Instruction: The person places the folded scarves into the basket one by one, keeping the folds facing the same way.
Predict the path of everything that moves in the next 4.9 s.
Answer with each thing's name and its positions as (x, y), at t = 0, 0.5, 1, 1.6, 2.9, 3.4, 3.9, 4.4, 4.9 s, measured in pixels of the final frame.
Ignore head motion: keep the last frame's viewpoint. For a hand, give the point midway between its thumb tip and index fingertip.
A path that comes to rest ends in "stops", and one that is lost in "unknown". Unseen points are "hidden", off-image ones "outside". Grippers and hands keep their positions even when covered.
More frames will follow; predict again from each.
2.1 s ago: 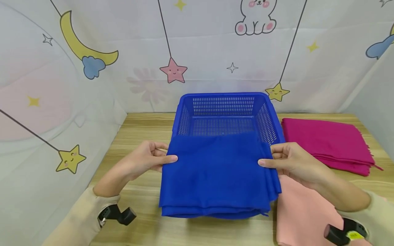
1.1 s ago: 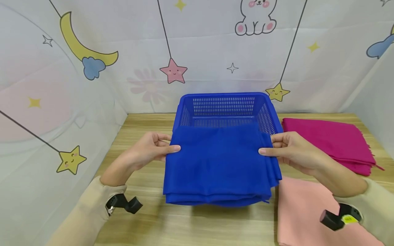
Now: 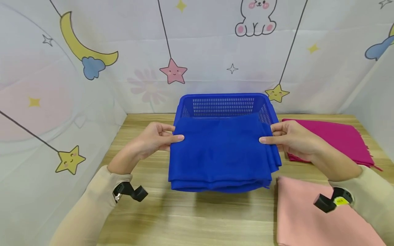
folded blue scarf: (222, 152) (224, 146) (224, 139) (224, 130) (228, 115) (227, 114) (227, 116) (226, 119) (225, 122)
left hand: (179, 136) (181, 130) (183, 124) (181, 114) (188, 99) (189, 100) (191, 103) (191, 105) (193, 109)
right hand: (254, 139) (255, 133) (260, 128) (266, 116) (265, 102) (261, 100) (260, 102) (256, 103) (252, 106)

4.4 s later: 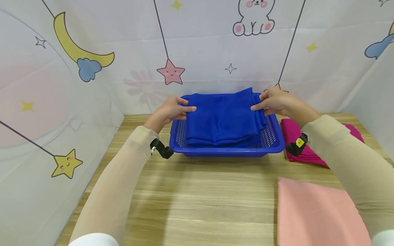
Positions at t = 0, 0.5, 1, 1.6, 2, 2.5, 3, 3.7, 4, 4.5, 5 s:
folded blue scarf: (224, 120) (223, 123) (223, 126) (222, 129) (222, 130) (222, 130) stops
left hand: (189, 106) (191, 110) (193, 112) (195, 115) (196, 116) (196, 117) (195, 119) (191, 115) (187, 112) (182, 107) (178, 106)
right hand: (255, 103) (251, 107) (249, 110) (245, 113) (244, 114) (244, 117) (243, 122) (241, 118) (242, 119) (240, 122) (242, 133)

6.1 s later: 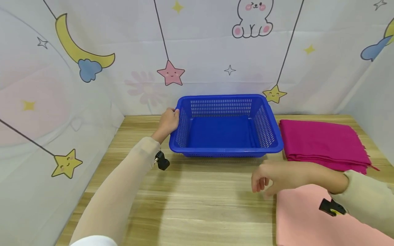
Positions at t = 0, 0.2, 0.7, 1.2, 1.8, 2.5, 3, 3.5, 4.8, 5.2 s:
folded light pink scarf: (320, 220) (320, 220) (320, 220) (320, 220) (311, 219) (309, 219) (310, 219) (308, 220) (299, 219) (295, 219)
right hand: (254, 194) (259, 200) (268, 208) (277, 210) (280, 207) (278, 205) (277, 205) (274, 205) (262, 205) (259, 204)

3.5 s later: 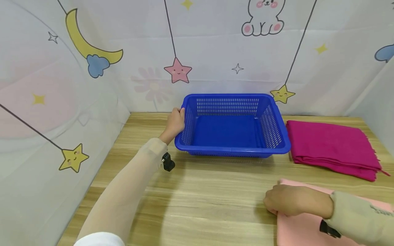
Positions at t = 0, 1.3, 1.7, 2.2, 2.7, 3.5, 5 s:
folded light pink scarf: (318, 223) (309, 222) (305, 222) (299, 222) (293, 222) (283, 221) (275, 222)
right hand: (279, 207) (267, 206) (264, 205) (257, 204) (250, 207) (237, 205) (227, 208)

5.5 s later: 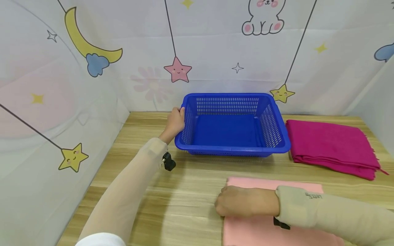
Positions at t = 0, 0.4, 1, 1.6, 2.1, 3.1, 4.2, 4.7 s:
folded light pink scarf: (273, 221) (271, 222) (268, 223) (266, 224) (264, 223) (260, 223) (249, 224) (247, 223)
right hand: (225, 208) (223, 209) (218, 209) (217, 209) (215, 209) (211, 209) (200, 211) (197, 212)

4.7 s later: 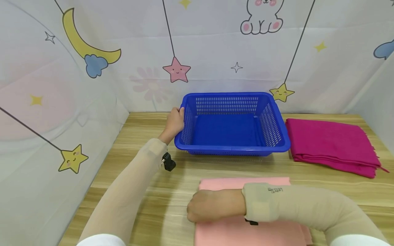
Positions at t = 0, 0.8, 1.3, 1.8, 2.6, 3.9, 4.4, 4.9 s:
folded light pink scarf: (247, 223) (240, 221) (237, 220) (236, 220) (239, 215) stops
left hand: (179, 111) (179, 111) (179, 111) (179, 111) (179, 111) (174, 125) (173, 132) (171, 140)
right hand: (197, 212) (190, 210) (187, 210) (188, 209) (189, 207) (207, 182) (216, 177) (230, 173)

